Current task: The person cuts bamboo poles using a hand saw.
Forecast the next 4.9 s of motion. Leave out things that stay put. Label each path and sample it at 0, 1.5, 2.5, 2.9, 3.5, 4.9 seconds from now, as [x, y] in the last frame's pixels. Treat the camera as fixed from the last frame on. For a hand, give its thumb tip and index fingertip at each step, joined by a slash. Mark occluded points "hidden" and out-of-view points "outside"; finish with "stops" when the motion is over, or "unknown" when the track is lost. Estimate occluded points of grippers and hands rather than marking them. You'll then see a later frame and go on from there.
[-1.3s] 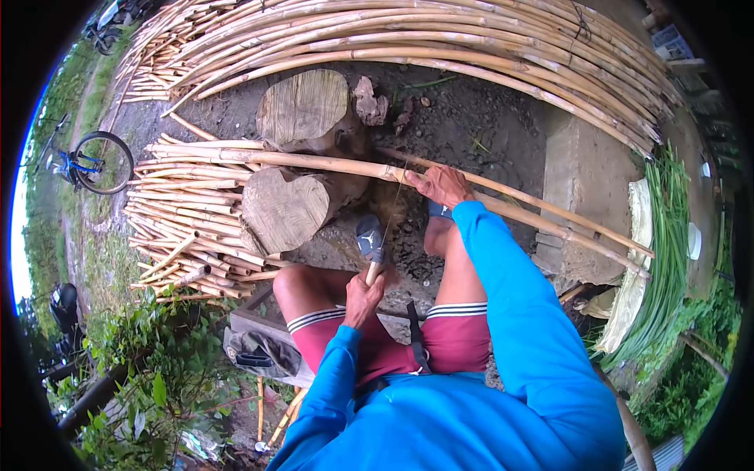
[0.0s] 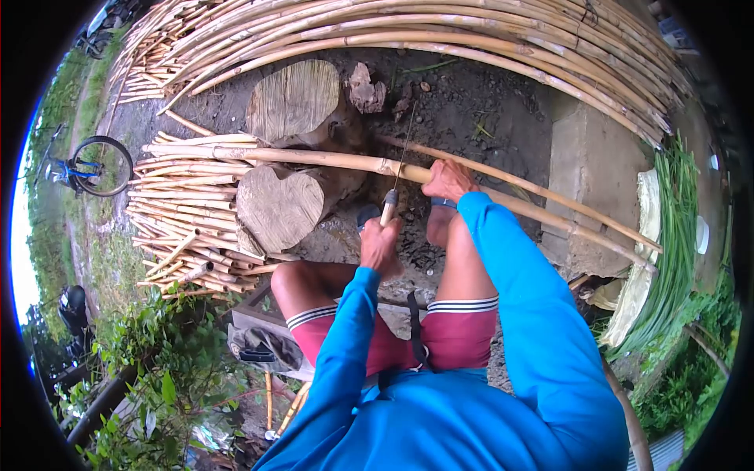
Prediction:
hand saw with wooden handle: [395, 188] [384, 219] [388, 218] [393, 206] [385, 239] [376, 254]
left hand: [394, 223]/[393, 225] [388, 253]/[379, 251] [384, 259]/[379, 266] [393, 242]/[386, 244] [385, 266]/[382, 269] [382, 272]/[377, 277]

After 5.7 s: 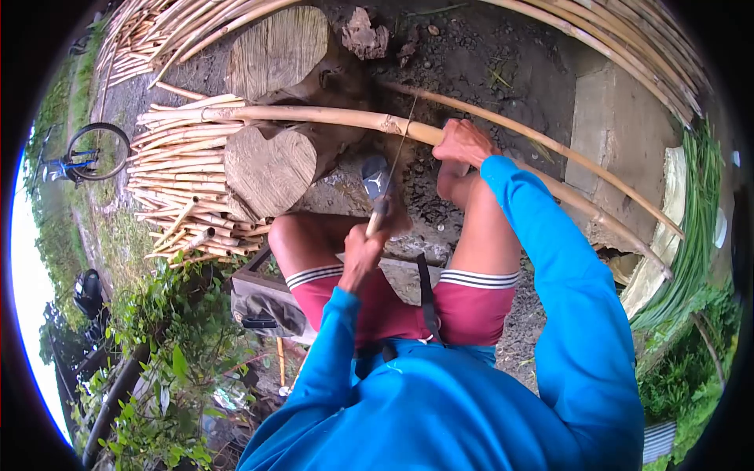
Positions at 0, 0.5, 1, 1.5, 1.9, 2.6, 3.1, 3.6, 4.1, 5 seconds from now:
hand saw with wooden handle: [385, 197] [394, 162] [392, 166] [390, 175] [392, 163] [372, 206] [371, 213] [356, 200] [374, 199] [375, 199]
thin bamboo stick: [551, 145] [551, 145] [551, 145] [551, 145] [551, 145] [551, 145] [551, 145] [551, 145] [544, 176] [475, 149]
left hand: [387, 230]/[382, 236] [395, 209]/[388, 216] [393, 210]/[388, 216] [392, 215]/[388, 209] [392, 208]/[388, 210] [375, 250]/[368, 254] [372, 252]/[370, 252] [366, 236]/[355, 239] [381, 231]/[380, 229] [383, 229]/[382, 232]

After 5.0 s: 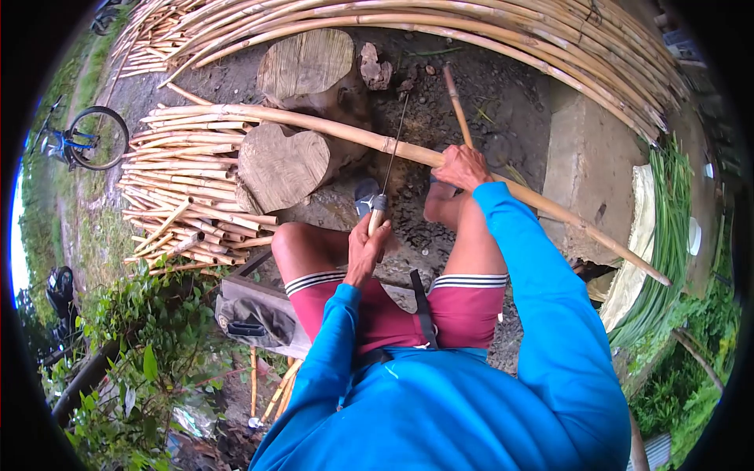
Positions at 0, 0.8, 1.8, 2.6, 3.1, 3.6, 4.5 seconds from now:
hand saw with wooden handle: [382, 197] [396, 177] [397, 172] [399, 167] [398, 177] [396, 176] [388, 192]
left hand: [388, 224]/[385, 228] [400, 203]/[394, 211] [402, 198]/[397, 205] [405, 191]/[399, 201] [398, 206]/[393, 214] [397, 208]/[392, 215] [391, 222]/[385, 226]

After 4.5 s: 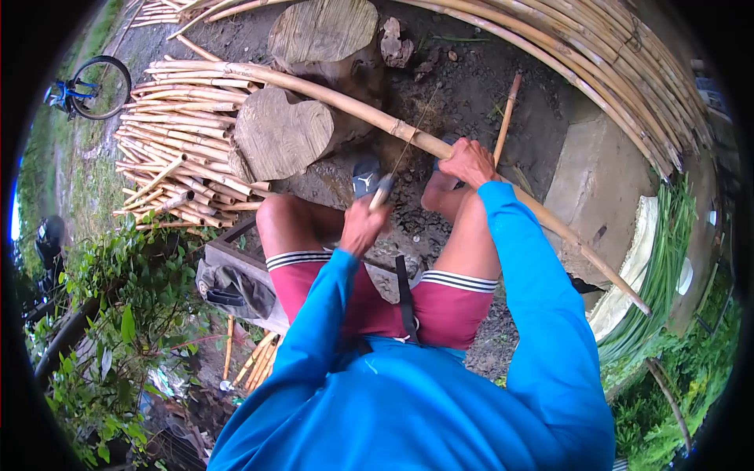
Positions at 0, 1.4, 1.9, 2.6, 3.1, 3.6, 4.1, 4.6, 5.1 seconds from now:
hand saw with wooden handle: [390, 177] [397, 160] [376, 203] [403, 145] [407, 140] [379, 201] [369, 211] [363, 218] [368, 208]
left hand: [389, 209]/[381, 212] [392, 201]/[384, 204] [381, 221]/[374, 225] [400, 175]/[392, 186] [402, 178]/[394, 184] [377, 233]/[366, 241] [371, 235]/[362, 240] [366, 243]/[360, 246] [371, 229]/[366, 234]

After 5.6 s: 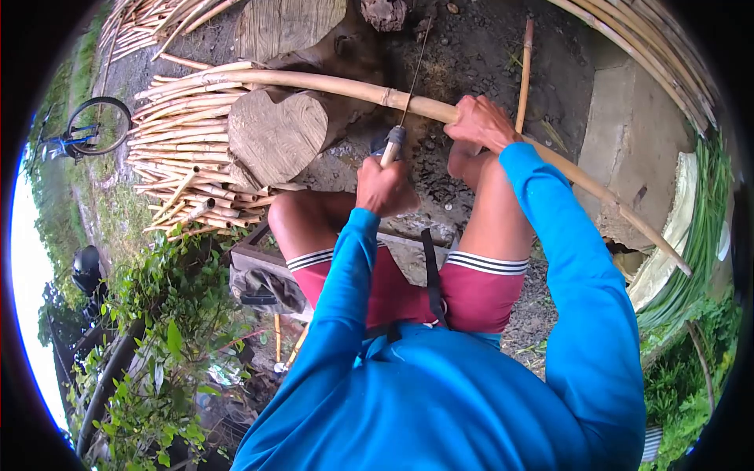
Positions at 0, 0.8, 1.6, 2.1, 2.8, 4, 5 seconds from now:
hand saw with wooden handle: [399, 130] [397, 141] [401, 136] [387, 199] [392, 180] [225, 226] [227, 210]
thick bamboo pole: [432, 110] [432, 115] [432, 114] [435, 115] [544, 150] [234, 165] [235, 92]
cut bamboo section: hidden hidden hidden hidden [275, 70] [275, 70] [252, 73]
left hand: [397, 178]/[391, 184] [396, 183]/[388, 191] [401, 183]/[394, 178] [392, 220]/[386, 220] [395, 214]/[389, 216] [238, 227]/[248, 230] [255, 216]/[263, 218]
right hand: [456, 128]/[462, 119] [454, 129]/[464, 120] [453, 135]/[462, 125] [453, 136]/[463, 127] [485, 125]/[497, 113] [273, 211]/[282, 188] [296, 104]/[284, 78]

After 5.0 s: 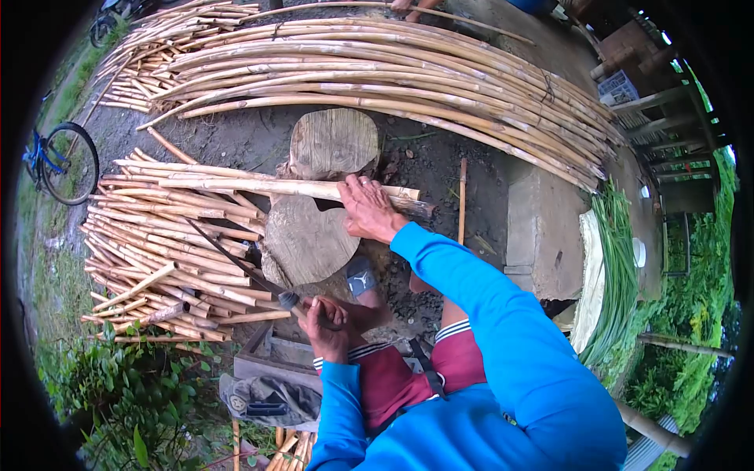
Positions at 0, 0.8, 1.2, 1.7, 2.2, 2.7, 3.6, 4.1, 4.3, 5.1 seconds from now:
hand saw with wooden handle: [278, 294] [301, 221] [331, 230] [252, 288] [140, 381] [285, 282] [304, 225] [302, 239] [307, 240] [303, 227]
thick bamboo pole: [300, 188] [317, 213] [339, 225] [263, 266] [157, 355] hidden hidden hidden hidden hidden
cut bamboo section: [283, 181] [243, 205] [267, 187] [241, 241] [165, 342] hidden hidden hidden hidden hidden
left hand: [312, 301]/[318, 305] [338, 245]/[339, 238] [368, 251]/[376, 251] [295, 301]/[294, 295] [170, 374]/[174, 367] [317, 298]/[323, 294] [334, 239]/[336, 237] [338, 242]/[333, 244] [340, 239]/[336, 242] [337, 239]/[335, 235]
right hand: [354, 213]/[349, 190] [508, 273]/[509, 231] [480, 329]/[489, 298] [432, 336]/[427, 304] [220, 354]/[221, 324] [399, 259]/[392, 263] [419, 227]/[418, 229] [449, 94]/[457, 82] [460, 92]/[467, 78] [466, 126]/[475, 124]

